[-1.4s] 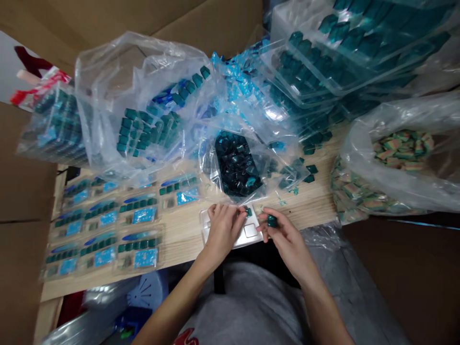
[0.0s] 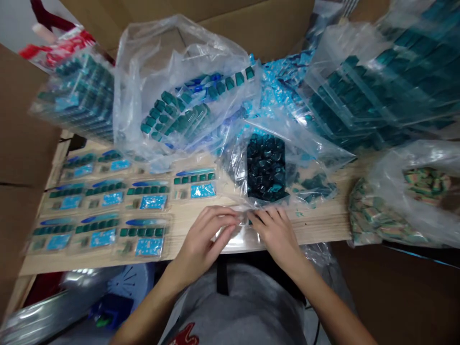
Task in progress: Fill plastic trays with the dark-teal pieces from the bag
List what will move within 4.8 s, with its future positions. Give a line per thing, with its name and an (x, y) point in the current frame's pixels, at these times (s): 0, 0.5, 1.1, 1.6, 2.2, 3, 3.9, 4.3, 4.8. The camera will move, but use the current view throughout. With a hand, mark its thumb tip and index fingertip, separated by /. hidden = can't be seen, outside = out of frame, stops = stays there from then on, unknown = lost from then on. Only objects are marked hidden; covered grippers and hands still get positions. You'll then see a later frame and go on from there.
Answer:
dark-teal plastic piece: hidden hidden (262, 189) (249, 205) (237, 221) (242, 220) stops
dark-teal plastic piece: hidden hidden hidden hidden (270, 232) (283, 231) (232, 249) (229, 221) (230, 220)
dark-teal plastic piece: hidden hidden hidden hidden hidden hidden (245, 250) (268, 236) (250, 238)
left hand: (232, 226)/(241, 224) (259, 167)/(269, 163) (265, 202)/(272, 193) (246, 201)/(267, 191) (244, 230)/(249, 212) (242, 225)/(242, 216) (230, 255)/(230, 250) (227, 226)/(231, 218) (230, 232)/(238, 220)
right hand: (251, 221)/(244, 214) (256, 233)/(249, 219) (287, 189)/(258, 180) (260, 206)/(255, 187) (279, 230)/(275, 218) (288, 234)/(288, 226) (234, 254)/(227, 246) (261, 238)/(260, 225) (248, 243)/(247, 225)

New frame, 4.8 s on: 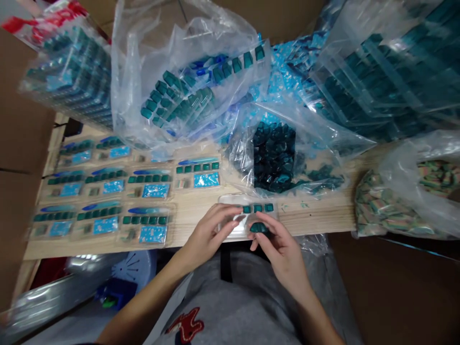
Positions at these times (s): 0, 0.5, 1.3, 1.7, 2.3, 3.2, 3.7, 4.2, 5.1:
clear plastic blister tray: (249, 218) (249, 218) (249, 218) (249, 218) (249, 218) (250, 220) (248, 220) (182, 126) (243, 64)
dark-teal plastic piece: (269, 207) (269, 207) (269, 207) (269, 207) (269, 207) (268, 205) (267, 209) (216, 93) hidden
dark-teal plastic piece: (258, 208) (258, 208) (258, 208) (258, 208) (258, 208) (256, 207) (255, 210) (200, 106) hidden
dark-teal plastic piece: (247, 209) (247, 209) (247, 209) (247, 209) (247, 209) (245, 210) (245, 212) (184, 116) hidden
dark-teal plastic piece: (236, 210) (236, 210) (236, 210) (236, 210) (236, 210) (233, 212) (234, 213) (169, 130) hidden
dark-teal plastic piece: (258, 228) (233, 234) (222, 206) (226, 212) (227, 213) (223, 214) (223, 214) (155, 140) hidden
dark-teal plastic piece: hidden (250, 242) (260, 232) (284, 227) hidden hidden hidden hidden (291, 220)
left hand: (237, 221)/(246, 210) (232, 243)/(238, 225) (217, 213)/(222, 209) (220, 218)/(228, 209) (240, 237)/(246, 233) (247, 240)/(248, 245) (246, 241)/(249, 240) (131, 168)/(129, 185) (202, 103)/(212, 92)
right hand: (256, 233)/(254, 215) (240, 240)/(229, 227) (248, 231)/(244, 218) (274, 223)/(271, 212) (282, 225)/(276, 217) (275, 237)/(275, 216) (276, 233)/(274, 216) (276, 231)/(272, 217) (296, 228)/(288, 206)

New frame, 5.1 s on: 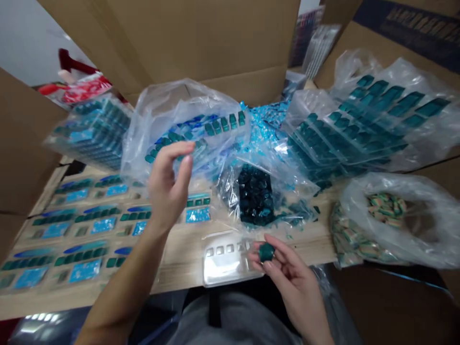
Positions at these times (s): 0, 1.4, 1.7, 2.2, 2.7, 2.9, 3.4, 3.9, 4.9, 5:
dark-teal plastic piece: (266, 252) (251, 285) (245, 285) (257, 287) (265, 295) (262, 295) (306, 283) (322, 281) (250, 246) (251, 246)
left hand: (194, 163)/(201, 157) (238, 288)/(248, 294) (234, 288)/(247, 275) (244, 292)/(245, 293) (246, 294)/(246, 301) (241, 293)/(242, 298) (269, 261)/(278, 268) (270, 265)/(283, 263) (257, 211)/(262, 193) (255, 210)/(259, 192)
right hand: (270, 260)/(263, 239) (261, 284)/(251, 268) (244, 284)/(250, 272) (260, 290)/(258, 279) (262, 290)/(262, 283) (259, 291)/(261, 287) (305, 280)/(294, 261) (328, 269)/(304, 273) (246, 249)/(246, 240) (250, 252)/(250, 238)

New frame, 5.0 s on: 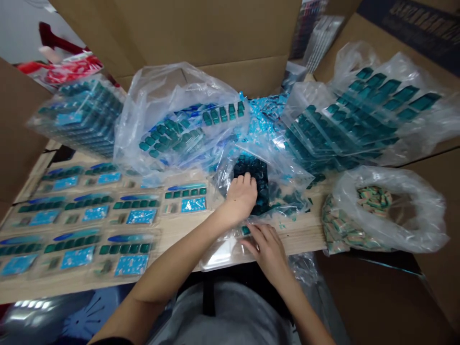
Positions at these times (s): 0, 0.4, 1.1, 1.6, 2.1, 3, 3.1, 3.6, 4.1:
dark-teal plastic piece: hidden hidden (249, 194) (224, 213) (224, 236) (231, 235) stops
dark-teal plastic piece: hidden hidden hidden hidden (268, 244) (257, 242) (256, 242) (240, 249) (225, 255)
dark-teal plastic piece: hidden hidden hidden hidden hidden hidden hidden (252, 256) (243, 261)
left hand: (250, 199)/(254, 182) (243, 191)/(253, 189) (246, 199)/(255, 188) (222, 223)/(223, 208) (221, 237)/(222, 234) (235, 244)/(242, 236) (234, 244)/(242, 237) (231, 257)/(236, 243) (218, 264)/(225, 251)
right hand: (244, 238)/(244, 225) (263, 242)/(256, 234) (257, 195)/(253, 192) (250, 218)/(247, 206) (268, 243)/(264, 232) (258, 245)/(255, 234) (258, 245)/(254, 234) (241, 254)/(241, 247) (226, 260)/(226, 257)

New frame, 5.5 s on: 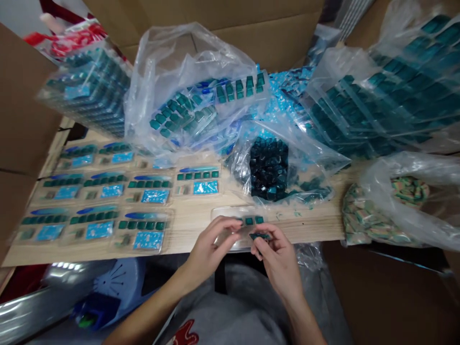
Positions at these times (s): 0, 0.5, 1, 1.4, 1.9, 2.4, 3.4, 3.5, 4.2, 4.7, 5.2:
dark-teal plastic piece: (257, 236) (230, 243) (227, 235) (182, 203) (220, 237) (228, 239) (227, 237) (229, 240) (229, 242) (228, 222) (229, 222)
dark-teal plastic piece: hidden hidden hidden hidden hidden hidden hidden hidden hidden (263, 233) (238, 234)
left hand: (239, 235)/(243, 226) (228, 247)/(233, 234) (224, 236)/(233, 229) (198, 208)/(199, 206) (221, 244)/(220, 216) (228, 245)/(232, 234) (223, 245)/(228, 231) (222, 249)/(229, 235) (225, 248)/(230, 238) (228, 225)/(227, 219) (221, 231)/(228, 219)
right hand: (256, 237)/(254, 230) (235, 242)/(233, 238) (240, 241)/(231, 244) (276, 247)/(269, 261) (311, 210)/(311, 212) (236, 234)/(225, 236) (234, 244)/(227, 237) (232, 243)/(231, 242) (233, 238)/(236, 234) (254, 234)/(254, 222) (243, 237)/(243, 232)

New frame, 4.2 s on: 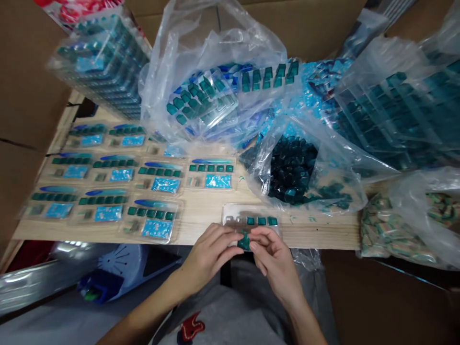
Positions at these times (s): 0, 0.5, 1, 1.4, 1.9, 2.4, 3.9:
dark-teal plastic piece: (244, 243) (241, 220) stops
dark-teal plastic piece: hidden (278, 237) (257, 238) (247, 248) (232, 221) (226, 216) (231, 223)
left hand: (241, 250)/(246, 240) (241, 224)/(240, 217) (237, 231)/(245, 219) (238, 252)/(246, 246) (228, 225)/(231, 223) (221, 216)/(229, 213) (228, 232)/(237, 226)
right hand: (250, 240)/(250, 235) (269, 237)/(269, 224) (263, 241)/(262, 236) (249, 254)/(257, 239) (253, 242)/(252, 231) (289, 241)/(285, 233) (287, 242)/(284, 234)

